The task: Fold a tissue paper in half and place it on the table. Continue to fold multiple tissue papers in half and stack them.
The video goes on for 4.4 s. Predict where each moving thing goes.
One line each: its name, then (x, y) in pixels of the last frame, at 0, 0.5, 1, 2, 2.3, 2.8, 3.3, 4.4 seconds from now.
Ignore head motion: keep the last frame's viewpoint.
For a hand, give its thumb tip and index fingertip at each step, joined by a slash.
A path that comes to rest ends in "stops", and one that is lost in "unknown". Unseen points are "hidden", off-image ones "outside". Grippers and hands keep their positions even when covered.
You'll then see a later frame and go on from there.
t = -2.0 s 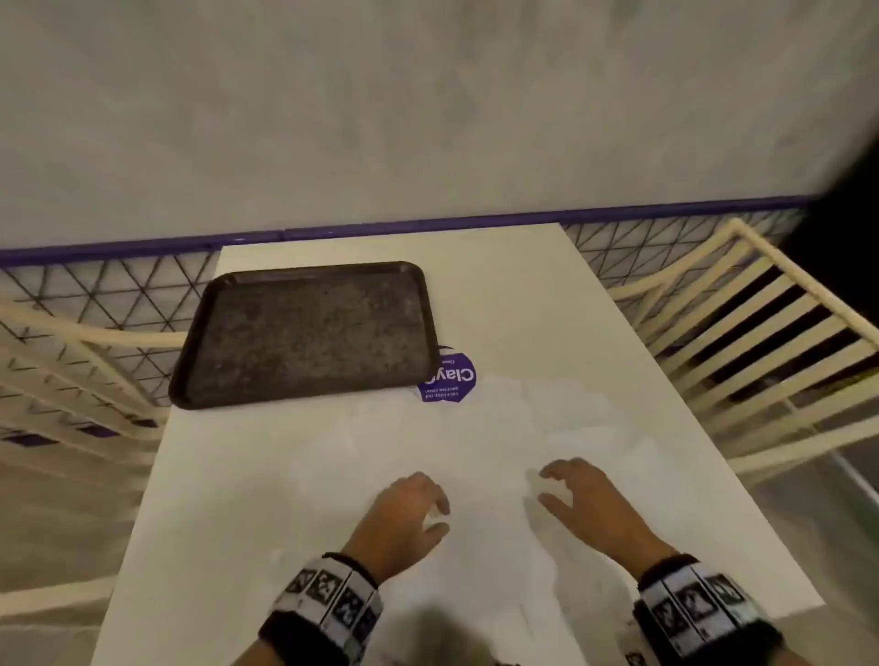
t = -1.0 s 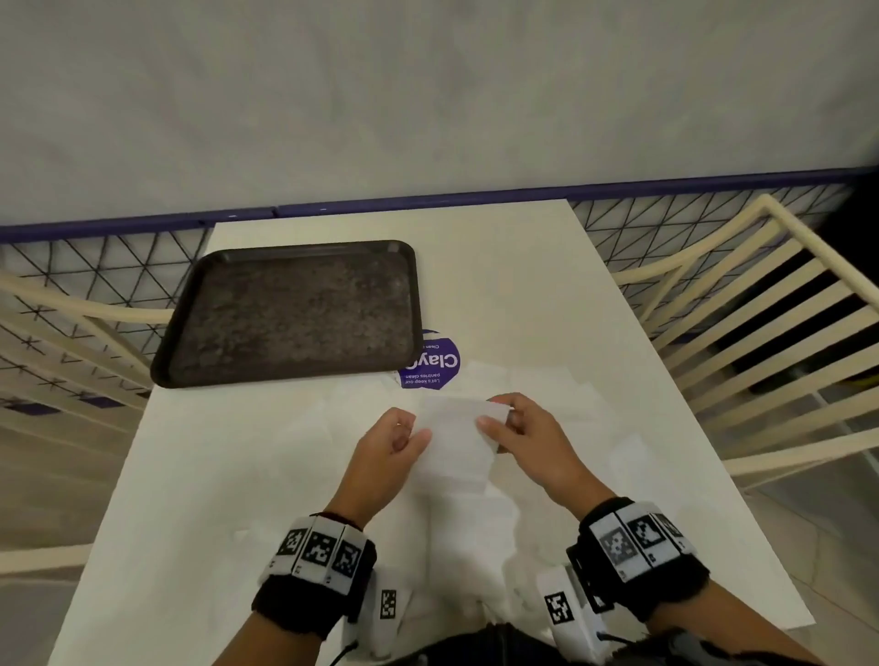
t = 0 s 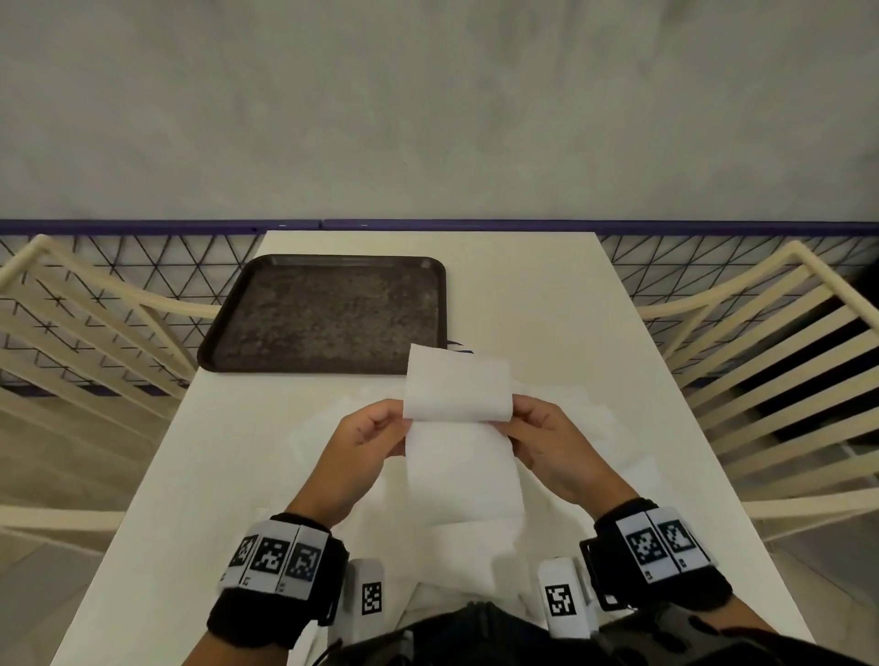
white tissue paper: (461, 433) (445, 483) (457, 517) (511, 458) (518, 411) (490, 358) (481, 348) (479, 347)
white tissue paper: hidden hidden hidden hidden hidden (440, 516) (368, 426) (454, 425)
left hand: (407, 417)/(432, 415) (424, 440)/(425, 420) (453, 475)/(450, 477) (455, 459)/(467, 451) (456, 517)/(451, 481) (436, 495)/(425, 484) (363, 446)/(364, 446) (405, 418)/(420, 421)
right hand: (489, 418)/(468, 405) (476, 444)/(469, 429) (452, 466)/(451, 465) (533, 452)/(535, 463) (542, 418)/(540, 421) (508, 368)/(510, 372) (492, 357)/(502, 366) (488, 411)/(470, 407)

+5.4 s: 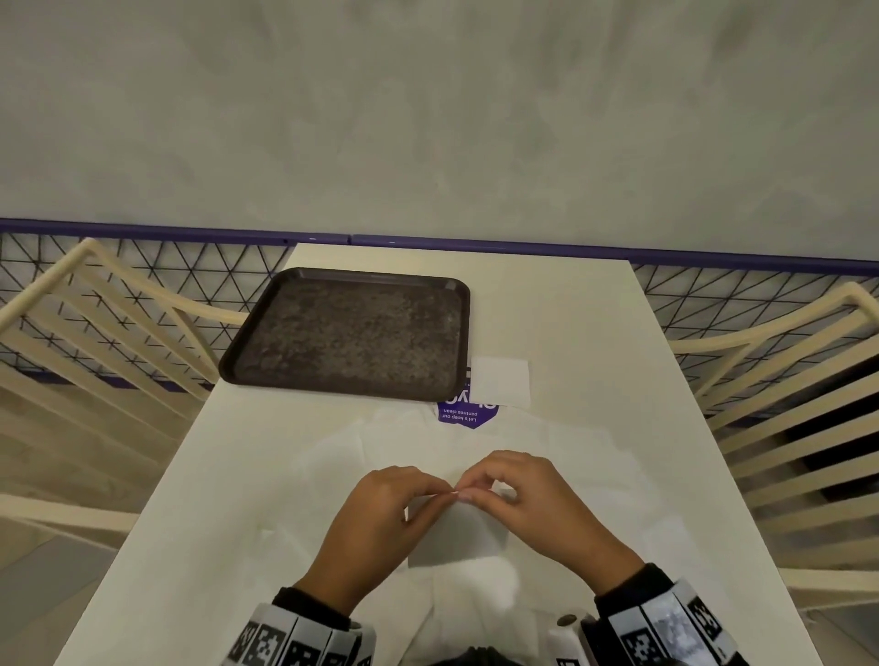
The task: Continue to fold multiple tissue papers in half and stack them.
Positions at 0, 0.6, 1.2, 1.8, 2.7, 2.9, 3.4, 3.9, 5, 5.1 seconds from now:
white tissue paper: (457, 533) (437, 512) (485, 431) (497, 377) stops
white tissue paper: hidden hidden (406, 474) (395, 453) (408, 425) (421, 444) (443, 468) (454, 526) (425, 534) (426, 528)
left hand: (454, 500)/(460, 497) (425, 482)/(425, 479) (384, 434)/(376, 415) (377, 428)/(371, 428) (383, 407)/(389, 389) (401, 449)/(401, 427) (399, 454)/(418, 444) (421, 469)/(431, 470) (414, 508)/(417, 499) (413, 502)/(419, 501)
right hand: (459, 490)/(454, 495) (460, 506)/(489, 517) (509, 428)/(532, 441) (515, 378)/(518, 385) (427, 447)/(417, 436) (442, 441)/(429, 433) (470, 458)/(451, 442) (479, 481)/(462, 480) (455, 519)/(453, 486) (448, 518)/(450, 516)

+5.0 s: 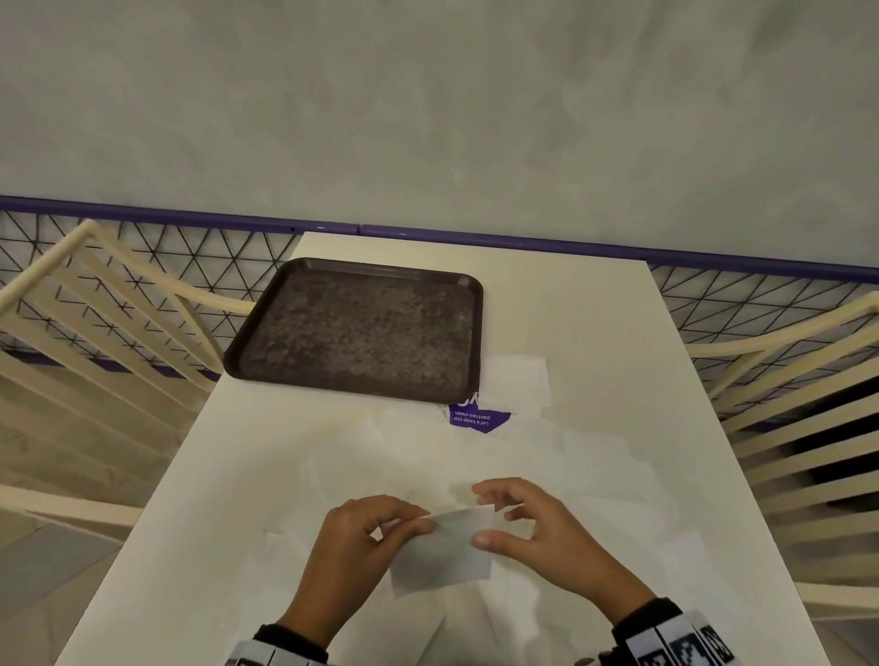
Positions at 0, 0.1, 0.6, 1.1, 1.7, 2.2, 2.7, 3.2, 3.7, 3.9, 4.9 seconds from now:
white tissue paper: (442, 551) (443, 544) (498, 450) (516, 377) (523, 385) stops
white tissue paper: hidden hidden hidden (378, 459) (397, 440) (390, 421) (429, 455) (468, 509) (475, 542) (477, 533) (467, 506)
left hand: (436, 528)/(436, 515) (434, 520)/(438, 517) (382, 446)/(384, 443) (377, 436)/(367, 410) (367, 419)/(368, 416) (377, 404)/(381, 420) (405, 440)/(411, 449) (411, 465)/(435, 470) (447, 486)/(453, 490) (464, 498)/(467, 509) (455, 481)/(468, 476)
right hand: (473, 535)/(471, 499) (465, 533)/(467, 531) (519, 443)/(534, 446) (533, 373)/(543, 379) (533, 373)/(555, 358) (426, 434)/(430, 427) (471, 447)/(468, 442) (519, 462)/(505, 463) (527, 491)/(500, 490) (484, 525)/(465, 493) (485, 497)/(488, 499)

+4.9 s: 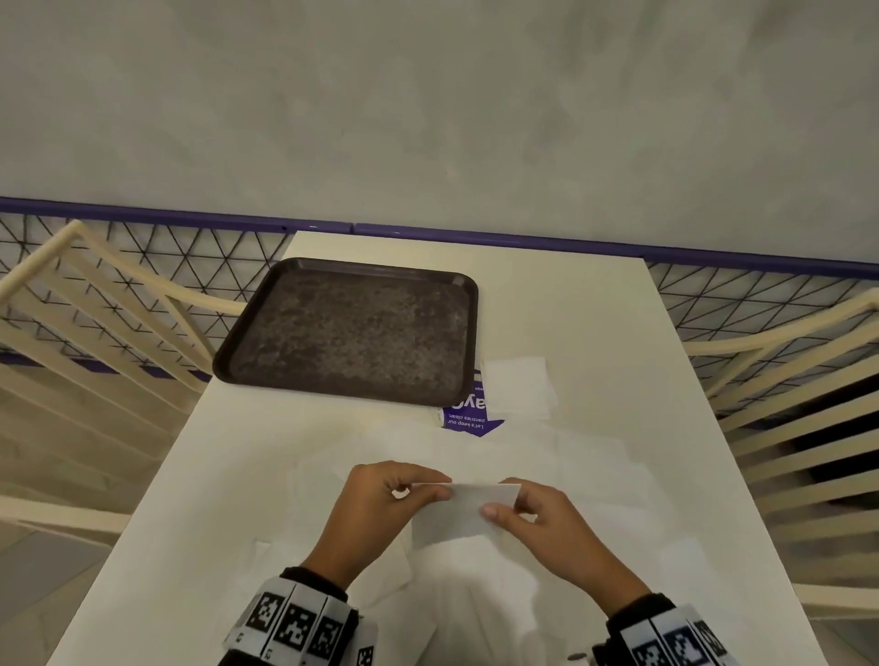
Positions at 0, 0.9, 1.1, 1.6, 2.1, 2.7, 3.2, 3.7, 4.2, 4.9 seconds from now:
white tissue paper: (460, 514) (515, 381) (513, 384) (522, 383) (522, 383) (522, 383) (522, 383) (522, 383) (522, 383) hidden
white tissue paper: hidden (460, 472) (457, 470) (466, 404) (479, 455) (480, 541) (453, 547) (438, 560) (445, 488) (520, 382)
left hand: (447, 489)/(460, 484) (463, 438)/(460, 427) (466, 429)/(459, 425) (450, 401)/(445, 407) (446, 431)/(438, 438) (409, 477)/(450, 486) (448, 530)/(450, 527) (427, 521)/(434, 514) (398, 474)/(400, 469) (346, 474)/(346, 481)
right hand: (478, 504)/(482, 505) (537, 372)/(553, 361) (536, 382)/(557, 364) (522, 399)/(518, 422) (507, 440)/(491, 446) (506, 472)/(496, 476) (464, 524)/(460, 518) (469, 512)/(466, 511) (472, 477)/(495, 495) (533, 380)/(542, 387)

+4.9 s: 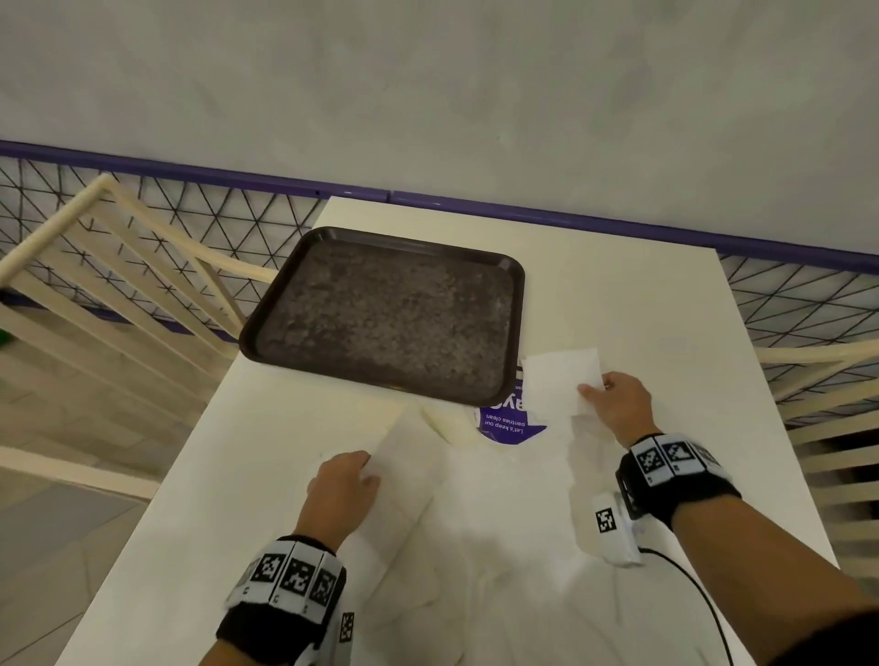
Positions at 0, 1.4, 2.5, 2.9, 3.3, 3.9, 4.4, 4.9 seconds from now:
white tissue paper: (393, 494) (478, 571) (466, 592) (467, 576) (516, 473) (561, 386) (568, 390) (568, 390)
white tissue paper: hidden hidden (352, 566) (352, 566) (352, 566) (363, 509) (396, 518) (497, 584)
left hand: (371, 475)/(371, 483) (421, 513)/(451, 525) (468, 554)/(465, 546) (440, 531)/(443, 530) (360, 471)/(349, 461) (353, 475)/(305, 443) (386, 450)/(401, 447) (453, 489)/(464, 469)
right hand: (582, 385)/(590, 393) (532, 504)/(503, 527) (510, 549)/(506, 544) (502, 547)/(521, 580) (548, 468)/(570, 491) (588, 382)/(593, 393) (502, 423)/(502, 409) (512, 495)/(524, 526)

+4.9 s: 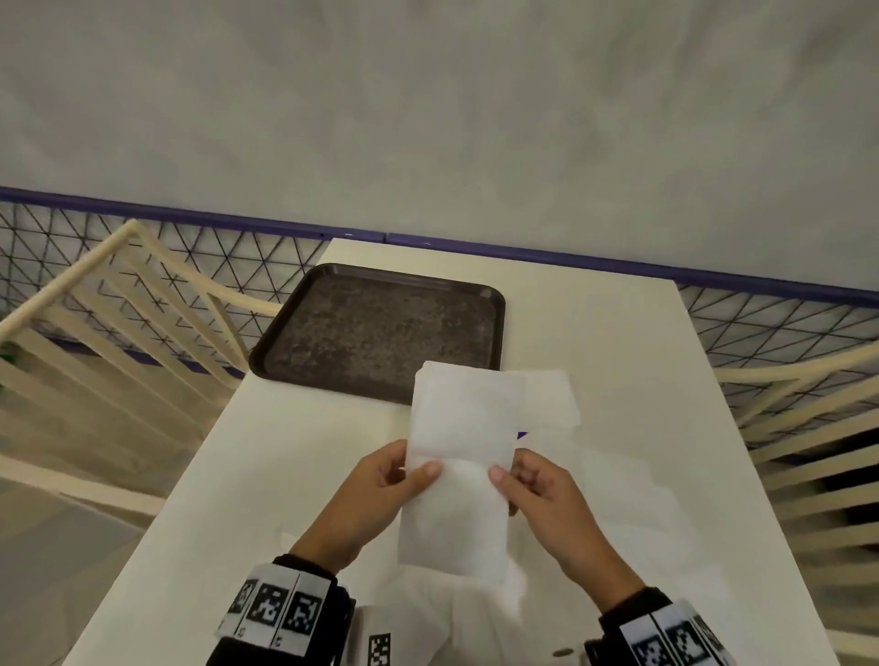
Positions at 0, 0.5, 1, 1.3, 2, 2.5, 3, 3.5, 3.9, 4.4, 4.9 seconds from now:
white tissue paper: (460, 471) (484, 502) (479, 554) (476, 560) (457, 525) (479, 459) (540, 389) (543, 396) stops
white tissue paper: hidden hidden hidden hidden hidden hidden (378, 536) (389, 521) (380, 483) (456, 490) (480, 501)
left hand: (438, 459)/(448, 448) (424, 457)/(458, 457) (441, 472)/(454, 460) (464, 500)/(469, 507) (449, 493)/(455, 499) (402, 485)/(405, 482) (396, 547)/(361, 477) (377, 495)/(372, 498) (377, 442)/(379, 420) (425, 459)/(441, 444) (434, 472)/(459, 470)
right hand: (490, 472)/(498, 493) (521, 475)/(498, 464) (508, 488)/(503, 484) (491, 509)/(485, 494) (500, 503)/(501, 492) (513, 456)/(521, 469) (569, 389)/(566, 393) (573, 398)/(583, 396) (475, 437)/(469, 473) (478, 469)/(471, 474) (513, 483)/(494, 460)

